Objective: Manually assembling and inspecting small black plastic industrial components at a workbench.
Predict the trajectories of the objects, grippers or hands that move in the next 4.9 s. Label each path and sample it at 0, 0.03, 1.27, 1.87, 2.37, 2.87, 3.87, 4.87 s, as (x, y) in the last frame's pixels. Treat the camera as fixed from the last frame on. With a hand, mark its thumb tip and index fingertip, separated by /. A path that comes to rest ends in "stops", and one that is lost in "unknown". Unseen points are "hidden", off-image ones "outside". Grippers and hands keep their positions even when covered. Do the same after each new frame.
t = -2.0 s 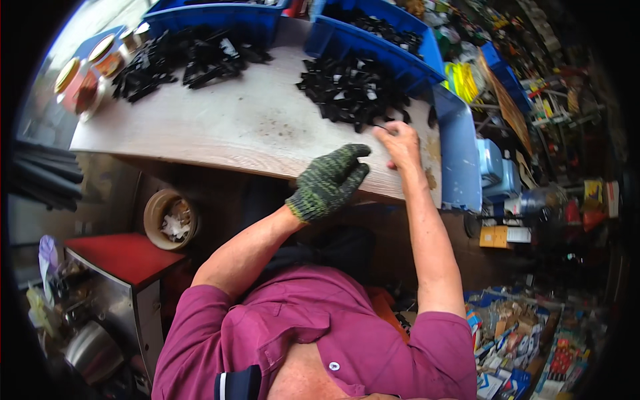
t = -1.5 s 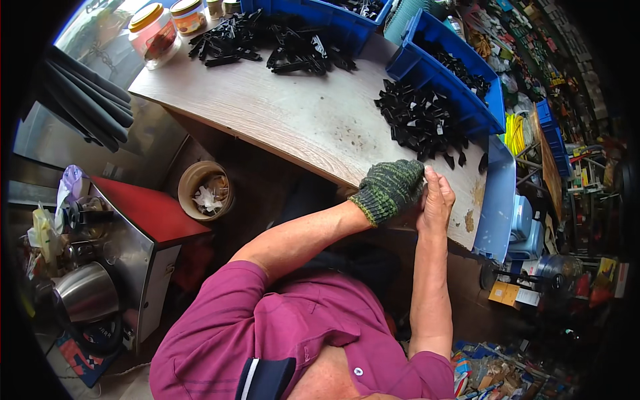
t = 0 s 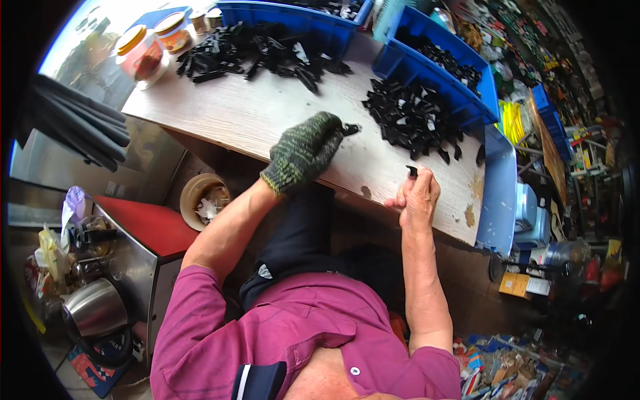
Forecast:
long black plastic lever: (349, 129) (359, 138) hidden hidden hidden hidden hidden hidden
short black plastic cap: (444, 156) (444, 156) (444, 156) (444, 156) (441, 152) (444, 163) (390, 169) (411, 172)
long black plastic lever: (308, 82) (308, 82) (308, 82) (317, 88) (324, 92) (329, 101) (331, 123) (396, 178)
left hand: (339, 135)/(337, 124) (349, 143)/(349, 132) (412, 179)/(413, 167) (302, 88)/(317, 74) (319, 89)/(312, 81) (325, 96)/(317, 86) (387, 163)/(390, 150) (387, 176)/(387, 164)
right hand: (424, 163)/(413, 178) (425, 163)/(413, 178) (429, 178)/(420, 190) (497, 182)/(489, 189) (445, 154)/(448, 157) (449, 157)/(447, 161) (397, 163)/(389, 168) (424, 165)/(407, 176)

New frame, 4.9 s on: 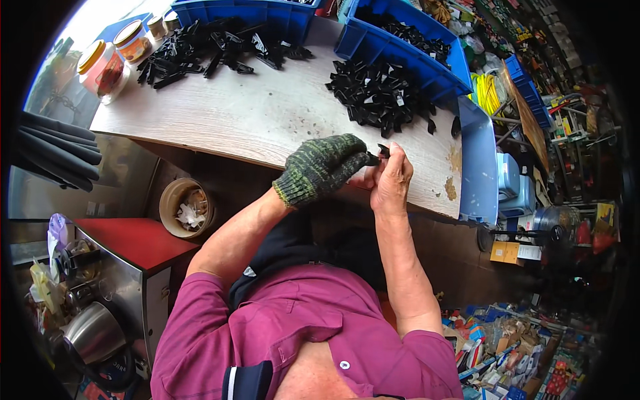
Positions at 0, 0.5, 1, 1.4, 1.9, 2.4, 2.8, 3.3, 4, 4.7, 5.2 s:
long black plastic lever: (369, 159) (367, 158) (364, 158) (370, 158) (377, 159) (469, 163) hidden hidden hidden hidden hidden
long black plastic lever: (240, 67) (240, 67) (245, 70) (247, 68) (258, 77) (296, 113) (317, 120) (315, 121) (311, 120) (330, 125) (380, 155)
short black plastic cap: (431, 126) (431, 126) (431, 126) (431, 126) (431, 126) (431, 126) (433, 129) (431, 132) (414, 138) (388, 149) (393, 154)
left hand: (360, 158)/(359, 146) (380, 154)/(378, 137) (240, 66)/(240, 55) (239, 72)/(241, 66) (262, 82)/(253, 79) (288, 117)/(289, 102) (309, 124)/(305, 109) (312, 126)/(310, 107) (385, 153)/(383, 144) (322, 136)/(322, 121) (370, 152)/(368, 145)
right hand: (398, 143)/(382, 155) (393, 148)/(388, 163) (388, 145)/(380, 160) (393, 145)/(383, 157) (401, 147)/(392, 162) (480, 154)/(471, 163) (431, 123)/(438, 133) (431, 128)/(430, 140) (389, 138)/(386, 149) (401, 139)/(390, 154) (404, 146)/(390, 152)

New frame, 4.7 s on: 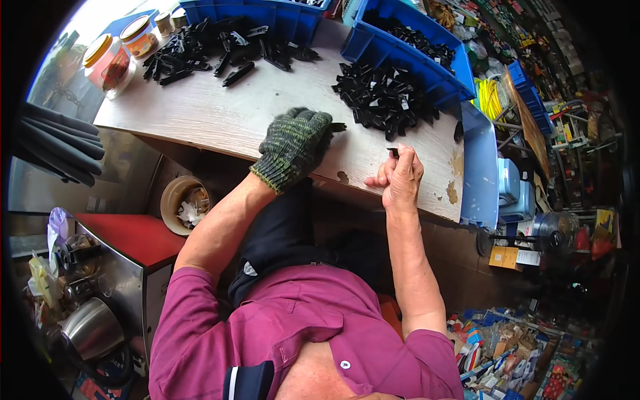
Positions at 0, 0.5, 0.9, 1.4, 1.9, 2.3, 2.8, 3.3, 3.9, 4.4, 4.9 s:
long black plastic lever: (335, 127) (384, 158) (385, 158) (385, 159) (390, 161) (462, 158) (450, 179) stops
short black plastic cap: (393, 152) (398, 157) (395, 158) (396, 158) (398, 162) (470, 165) hidden hidden hidden hidden hidden
long black plastic lever: (238, 73) (238, 73) (238, 73) (238, 73) (238, 73) (238, 73) (238, 73) (238, 73) (238, 73) (256, 79) (273, 86)
left hand: (327, 137)/(327, 123) (374, 154)/(373, 147) (385, 161)/(383, 155) (376, 156)/(375, 151) (379, 161)/(382, 149) (351, 120)/(358, 114) (349, 114)/(352, 109) (349, 122)/(352, 111) (372, 146)/(378, 128) (275, 75)/(265, 62) (271, 92)/(263, 92)
right hand: (404, 143)/(393, 157) (407, 150)/(393, 155) (402, 154)/(394, 167) (401, 152)/(394, 170) (404, 153)/(396, 168) (478, 162)/(468, 168) (414, 141)/(407, 144) (384, 134)/(383, 140) (380, 136)/(374, 142) (387, 137)/(377, 154) (390, 138)/(381, 156)

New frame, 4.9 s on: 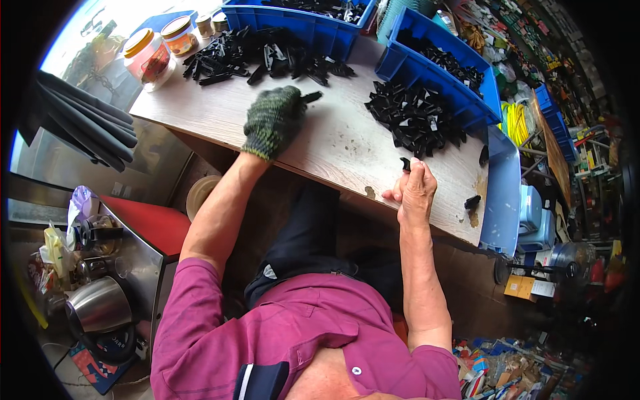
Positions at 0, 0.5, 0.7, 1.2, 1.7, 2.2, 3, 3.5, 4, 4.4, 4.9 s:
short black plastic cap: (405, 163) (411, 170) (409, 171) (409, 172) (412, 175) (412, 177) (413, 179) (421, 178) (414, 182) (429, 185) hidden
long black plastic lever: (309, 98) (401, 174) (402, 174) (402, 175) (402, 177) (404, 179) (406, 181) (412, 176) (408, 180) (417, 184) hidden
left hand: (307, 104)/(299, 103) (388, 170)/(393, 163) (391, 167)/(397, 156) (397, 166)/(398, 152) (389, 166)/(392, 159) (407, 174)/(412, 160) (403, 179)/(409, 164) (400, 177)/(404, 169) (399, 177)/(404, 171) (400, 172)/(404, 156) (405, 189)/(411, 178)
right hand: (418, 158)/(408, 175) (421, 164)/(412, 177) (421, 166)/(412, 180) (421, 168)/(413, 181) (423, 169)/(412, 181) (423, 173)/(417, 187) (427, 174)/(415, 187) (436, 175)/(417, 185) (424, 178)/(411, 195) (444, 183)/(432, 203) (499, 193)/(491, 196)

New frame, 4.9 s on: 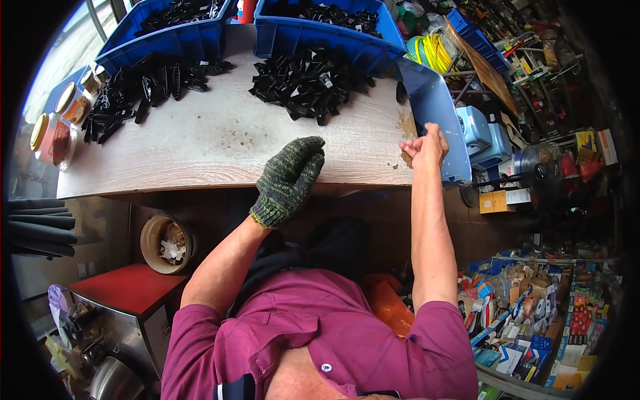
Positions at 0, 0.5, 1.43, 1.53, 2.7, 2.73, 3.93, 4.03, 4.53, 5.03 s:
short black plastic cap: hidden hidden hidden (305, 112) (292, 135) (294, 135) (300, 137) (301, 132) (302, 139) (295, 145)
long black plastic lever: hidden hidden hidden hidden hidden hidden (231, 135) (241, 126) (292, 147) (289, 152)
left hand: (317, 159)/(320, 145) (324, 164)/(325, 146) (311, 148)/(310, 133) (295, 134)/(290, 120) (245, 127)/(231, 109) (215, 114)/(198, 98) (223, 141)/(216, 132) (235, 143)/(230, 134) (283, 152)/(281, 140) (284, 155)/(282, 143)
right hand: (431, 123)/(423, 129) (414, 92)/(409, 102) (304, 109)/(308, 113) (307, 111)/(310, 115) (296, 120)/(290, 140) (297, 121)/(292, 141) (310, 122)/(304, 148) (312, 119)/(304, 145) (314, 129)/(302, 143) (304, 128)/(298, 146)

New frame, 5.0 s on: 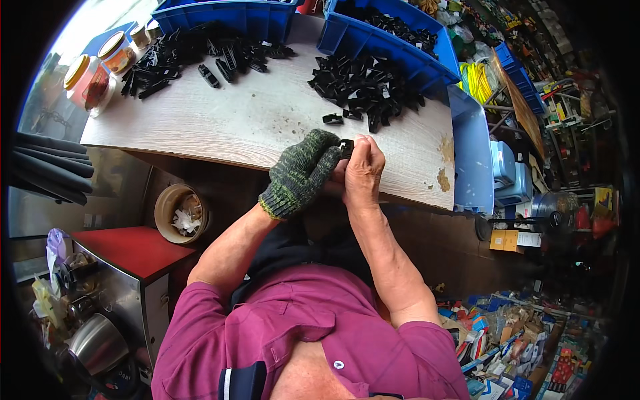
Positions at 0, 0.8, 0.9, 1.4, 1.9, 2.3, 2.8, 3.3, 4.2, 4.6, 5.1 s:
short black plastic cap: (347, 146) (351, 146) (349, 145) (380, 146) (406, 147) hidden hidden hidden hidden hidden hidden
long black plastic lever: (341, 151) (341, 152) (339, 151) (371, 147) (397, 144) hidden hidden hidden hidden hidden hidden
short black plastic cap: (333, 119) (333, 119) (333, 119) (333, 119) (345, 121) (354, 122) (365, 124) (368, 144) (370, 146) (369, 153) (379, 151)
long black plastic lever: (209, 76) (209, 76) (209, 76) (209, 76) (209, 76) (209, 76) (209, 76) (209, 76) (338, 151) (360, 153) (368, 149)
left hand: (336, 153)/(335, 141) (326, 151)/(326, 142) (326, 150)/(326, 142) (344, 151)/(343, 132) (332, 119)/(338, 109) (335, 120)/(343, 107) (357, 137)/(362, 111) (282, 97)/(271, 75) (327, 153)/(326, 140) (347, 151)/(348, 142) (348, 150)/(349, 139)
right hand: (360, 132)/(350, 147) (363, 136)/(348, 146) (362, 135)/(347, 146) (360, 137)/(358, 155) (416, 136)/(406, 149) (472, 152)/(463, 156) (365, 132)/(356, 137) (375, 135)/(366, 153) (386, 139)/(369, 152) (376, 145)/(365, 156) (393, 142)/(385, 157)

